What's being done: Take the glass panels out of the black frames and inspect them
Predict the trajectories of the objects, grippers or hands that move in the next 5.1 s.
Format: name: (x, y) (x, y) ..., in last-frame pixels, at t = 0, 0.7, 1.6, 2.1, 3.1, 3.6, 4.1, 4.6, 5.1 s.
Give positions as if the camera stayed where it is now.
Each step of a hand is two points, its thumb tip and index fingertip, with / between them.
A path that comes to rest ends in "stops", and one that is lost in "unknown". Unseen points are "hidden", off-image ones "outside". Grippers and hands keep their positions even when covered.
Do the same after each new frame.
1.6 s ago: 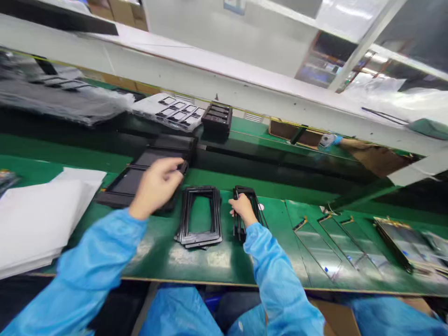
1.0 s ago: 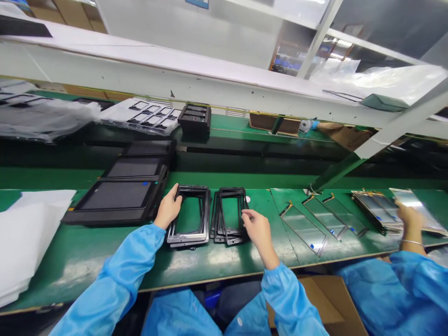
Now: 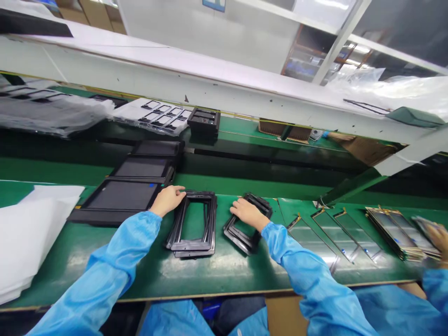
black frame: (194, 222) (193, 225) (227, 265) (248, 270) (252, 285) (255, 292) (255, 290) (252, 308) (249, 300)
glass panel: (313, 243) (313, 243) (311, 244) (310, 282) (256, 290) (257, 292) (256, 290) (256, 307) (252, 299)
left hand: (188, 193)/(186, 192) (192, 191)/(190, 192) (219, 237)/(217, 222) (237, 245)/(236, 226) (238, 261)/(238, 239) (238, 256)/(238, 234) (239, 256)/(238, 238) (236, 269)/(235, 251) (245, 280)/(253, 254)
right hand: (232, 217)/(231, 211) (209, 215)/(215, 217) (297, 255)/(303, 246) (325, 296)/(332, 279) (273, 291)/(277, 267) (272, 291)/(277, 267) (277, 293)/(283, 269) (280, 265)/(273, 258) (269, 270)/(259, 270)

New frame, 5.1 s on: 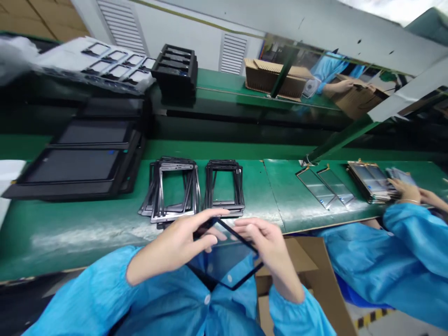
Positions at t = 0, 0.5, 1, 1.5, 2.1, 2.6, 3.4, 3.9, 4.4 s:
black frame: (224, 252) (223, 236) (223, 242) (220, 249) (231, 245) (224, 229) (178, 196) (48, 168) (56, 166)
glass panel: (224, 252) (223, 236) (223, 242) (220, 249) (231, 245) (224, 229) (178, 196) (48, 168) (56, 166)
left hand: (218, 237)/(228, 213) (202, 220)/(195, 208) (210, 221)/(216, 195) (226, 226)/(237, 219) (214, 226)/(222, 209) (196, 210)/(194, 199) (165, 214)/(161, 184) (80, 182)/(93, 167) (160, 175)/(163, 166)
right hand: (242, 225)/(234, 226) (268, 216)/(259, 226) (258, 227)/(254, 222) (244, 227)/(235, 215) (250, 217)/(238, 229) (268, 217)/(260, 210) (241, 200)/(242, 189) (253, 206)/(253, 197) (307, 186)/(314, 182)

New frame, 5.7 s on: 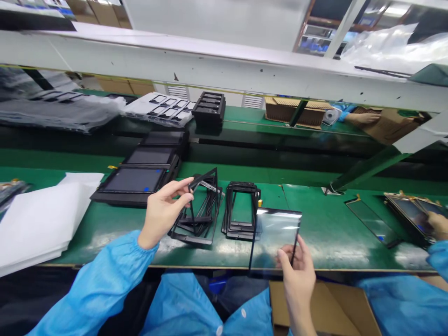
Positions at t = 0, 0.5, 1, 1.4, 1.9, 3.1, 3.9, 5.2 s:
black frame: (203, 201) (214, 209) (207, 209) (232, 247) (236, 255) (245, 258) (244, 273) (239, 266)
glass panel: (275, 243) (252, 253) (261, 257) (254, 260) (250, 259) (242, 250) (245, 266) (241, 261)
black frame with silver edge: (196, 213) (207, 208) stops
left hand: (193, 193)/(192, 179) (199, 223)/(205, 210) (197, 182)/(196, 176) (221, 223)/(226, 212) (226, 230)/(231, 217) (229, 230)/(231, 217) (239, 258)/(253, 229) (242, 242)/(248, 242)
right hand: (280, 247)/(294, 235) (259, 252)/(268, 239) (269, 249)/(276, 233) (267, 255)/(272, 233) (263, 256)/(270, 235) (269, 252)/(279, 231) (251, 243)/(249, 234) (277, 253)/(272, 249)

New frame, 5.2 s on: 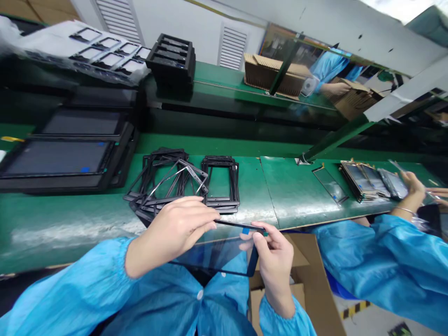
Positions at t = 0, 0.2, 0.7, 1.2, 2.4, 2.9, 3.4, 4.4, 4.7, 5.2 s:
black frame: (214, 246) (209, 249) (221, 255) (221, 261) (200, 197) (70, 121) (81, 123) stops
glass panel: (214, 246) (209, 249) (221, 255) (221, 261) (200, 197) (70, 121) (81, 123) stops
black frame: hidden hidden hidden hidden hidden (163, 191) (166, 189) (182, 203) (208, 223) (207, 226)
glass panel: (330, 185) (330, 185) (330, 185) (330, 185) (330, 185) (330, 185) (330, 188) (268, 225) (230, 235) (224, 238)
left hand: (217, 222)/(224, 221) (225, 231)/(240, 223) (219, 221)/(221, 220) (222, 247)/(237, 223) (168, 203)/(168, 177) (91, 125)/(99, 118) (169, 164)/(176, 160) (163, 169)/(166, 157) (187, 200)/(191, 181) (185, 206)/(187, 186)
right hand: (254, 228)/(249, 223) (241, 232)/(235, 217) (263, 218)/(247, 225) (241, 226)/(230, 227) (240, 201)/(244, 191) (255, 207)/(257, 195) (315, 175)/(316, 175) (281, 239)/(285, 228) (242, 233)/(252, 210) (236, 236)/(245, 212)

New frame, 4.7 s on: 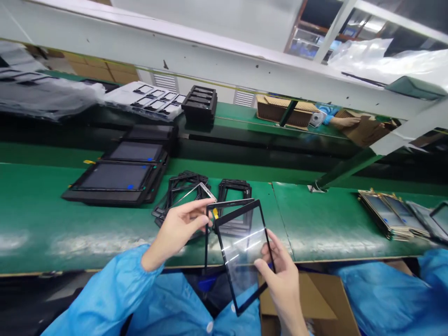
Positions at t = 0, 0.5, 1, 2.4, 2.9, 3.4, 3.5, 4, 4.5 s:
black frame: (228, 238) (228, 240) (231, 251) (233, 272) (233, 275) (231, 255) (232, 256) (231, 264) (224, 268)
glass panel: (245, 255) (238, 257) (236, 251) (237, 265) (237, 268) (243, 246) (245, 245) (234, 258) (229, 257)
left hand: (211, 217)/(215, 200) (210, 222)/(212, 204) (214, 224)/(216, 208) (215, 239)/(218, 225) (227, 255)/(239, 226) (216, 232)/(209, 219) (217, 233)/(209, 220) (225, 239)/(232, 225) (234, 242)/(244, 233)
right hand: (256, 255)/(265, 232) (250, 257)/(260, 234) (250, 256)/(260, 235) (261, 235)/(258, 226) (247, 243)/(244, 233) (278, 237)/(268, 250) (279, 237)/(269, 252) (269, 248)/(263, 244) (259, 243)/(246, 230)

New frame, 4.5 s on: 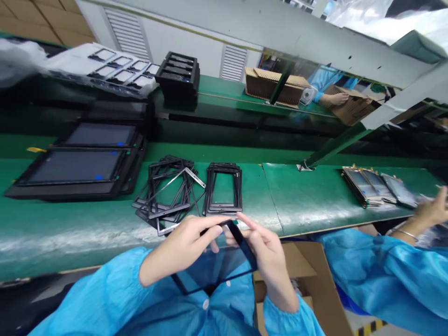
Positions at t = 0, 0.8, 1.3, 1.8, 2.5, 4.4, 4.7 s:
black frame: (214, 257) (231, 261) (229, 237) (233, 226) (92, 99) (113, 120) (113, 120)
glass panel: (214, 257) (231, 261) (229, 237) (233, 226) (92, 99) (113, 120) (113, 120)
left hand: (223, 229)/(234, 219) (224, 246)/(234, 216) (208, 216)/(204, 196) (212, 211)/(210, 187) (124, 113)/(122, 105) unknown
right hand: (249, 228)/(236, 216) (239, 228)/(232, 236) (268, 226)/(264, 219) (268, 220)/(268, 215) (251, 209)/(253, 199) unknown

